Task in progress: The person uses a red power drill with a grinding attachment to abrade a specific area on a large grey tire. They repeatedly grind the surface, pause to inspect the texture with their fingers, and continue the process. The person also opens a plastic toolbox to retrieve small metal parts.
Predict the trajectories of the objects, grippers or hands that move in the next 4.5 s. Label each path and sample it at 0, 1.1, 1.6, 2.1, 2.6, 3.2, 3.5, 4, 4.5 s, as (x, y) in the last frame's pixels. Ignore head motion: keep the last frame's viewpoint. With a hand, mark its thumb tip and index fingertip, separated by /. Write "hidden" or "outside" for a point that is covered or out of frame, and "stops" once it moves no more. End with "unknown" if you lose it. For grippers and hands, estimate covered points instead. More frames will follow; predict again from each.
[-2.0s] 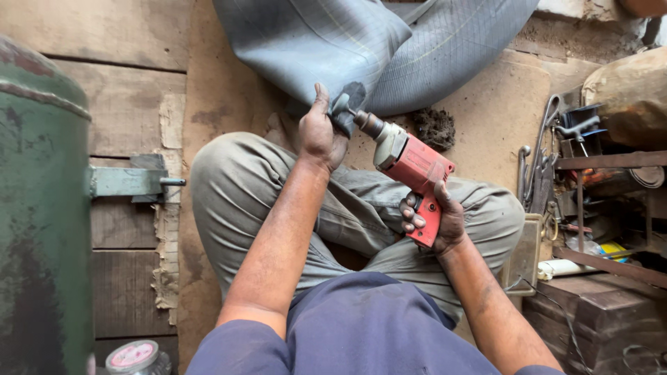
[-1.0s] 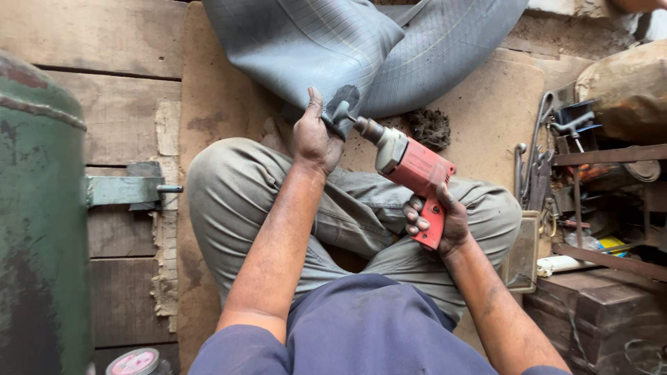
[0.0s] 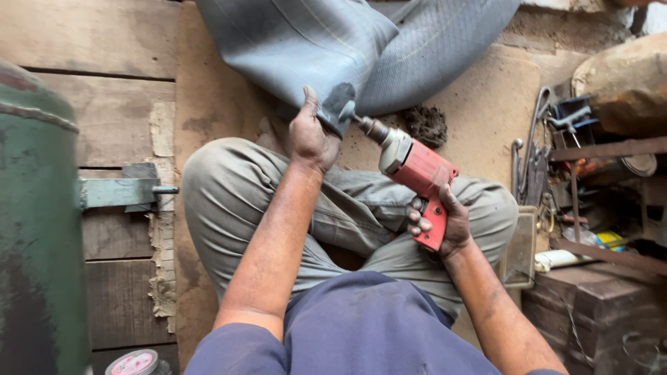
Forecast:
red power drill: (417, 169) (524, 93) (498, 92) (489, 110) (537, 138) stops
large grey tire inner tube: (342, 45) (341, 43) (334, 32) (344, 36) (357, 31) stops
left hand: (304, 87)/(335, 82) (303, 86)/(331, 81) (295, 62)/(312, 64) (308, 70)/(316, 70) (336, 93)/(304, 86) outside (490, 40)/(520, 62) (436, 131)/(431, 119) (426, 139)/(416, 131)
right hand: (447, 185)/(417, 196) (525, 137)/(516, 123) (491, 128)/(506, 108) (468, 156)/(499, 132) (504, 139)/(524, 126) (478, 69)/(500, 43) (466, 90)/(498, 62) (491, 245)/(507, 223) (567, 208)/(578, 204)

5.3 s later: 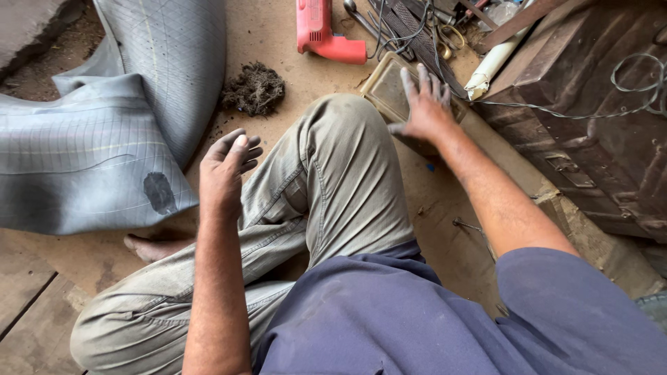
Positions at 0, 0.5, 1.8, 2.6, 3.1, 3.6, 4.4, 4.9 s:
red power drill: (317, 27) (321, 15) (654, 60) (649, 94) stops
translucent plastic toolbox: (404, 102) (433, 92) (433, 92) (358, 60) (303, 32) (301, 28) (300, 36) (307, 33)
wooden-handled roller tool: hidden hidden hidden hidden (310, 66) (310, 62) outside (331, 3)
left hand: (242, 140)/(243, 132) (241, 146)/(242, 138) (322, 75)/(310, 54) (268, 74)/(258, 71) (277, 77)/(267, 64) (287, 90)/(287, 73) (282, 93)/(288, 73) (279, 97)/(287, 74)
right hand: (391, 131)/(407, 70) (344, 59)/(346, 15) (612, 82)/(666, 66) (397, 111)/(391, 48) outside (327, 67)/(326, 51) (318, 32)/(316, 24) (312, 77)/(313, 69)

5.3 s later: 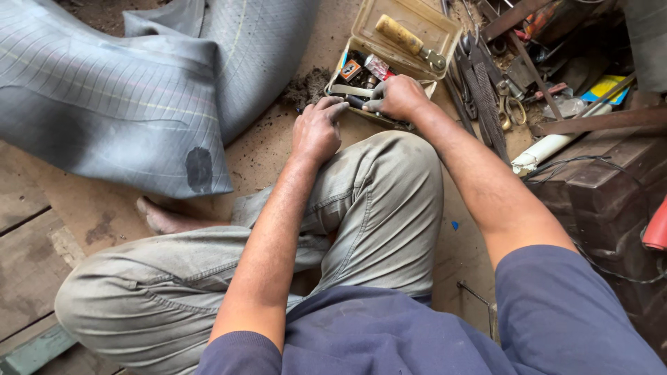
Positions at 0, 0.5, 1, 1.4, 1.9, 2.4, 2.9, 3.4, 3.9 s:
translucent plastic toolbox: (386, 78) (386, 81) (381, 107) stops
dark cylindrical valve stem: (356, 102) (358, 104) (331, 99) (213, 185) (190, 187) (145, 177) (166, 171) (179, 152) (189, 157)
thin metal pin: hidden hidden hidden hidden (247, 164) (255, 159) (299, 108) (290, 135) (282, 159)
left hand: (333, 123)/(347, 104) (335, 123)/(350, 105) (312, 100)/(308, 77) (213, 152)/(202, 126) (197, 148)/(183, 128) (141, 145)/(128, 134) (157, 141)/(146, 131) (174, 134)/(158, 124) (186, 133)/(174, 123)
right hand: (367, 110)/(374, 100) (372, 109)/(371, 101) (354, 96)/(343, 91) (268, 154)/(263, 153) (250, 161)/(254, 159) (269, 164)/(271, 164) (311, 114)/(314, 111) (325, 131)/(327, 125) (280, 117)/(278, 114)

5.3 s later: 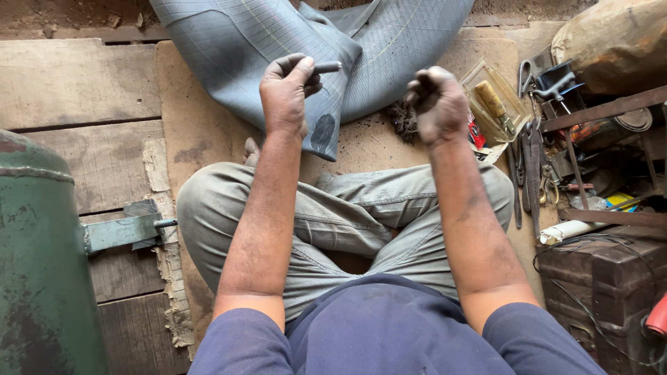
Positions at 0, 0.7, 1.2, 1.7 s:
dark cylindrical valve stem: (323, 68) (215, 70) (202, 124) (194, 141)
left hand: (308, 58)/(304, 57) (194, 62)/(188, 52) (184, 116)/(180, 116) (175, 144)/(175, 143)
right hand: (434, 70)/(430, 71) (466, 70)/(467, 83) (378, 156)/(377, 158) (384, 129)/(382, 128)

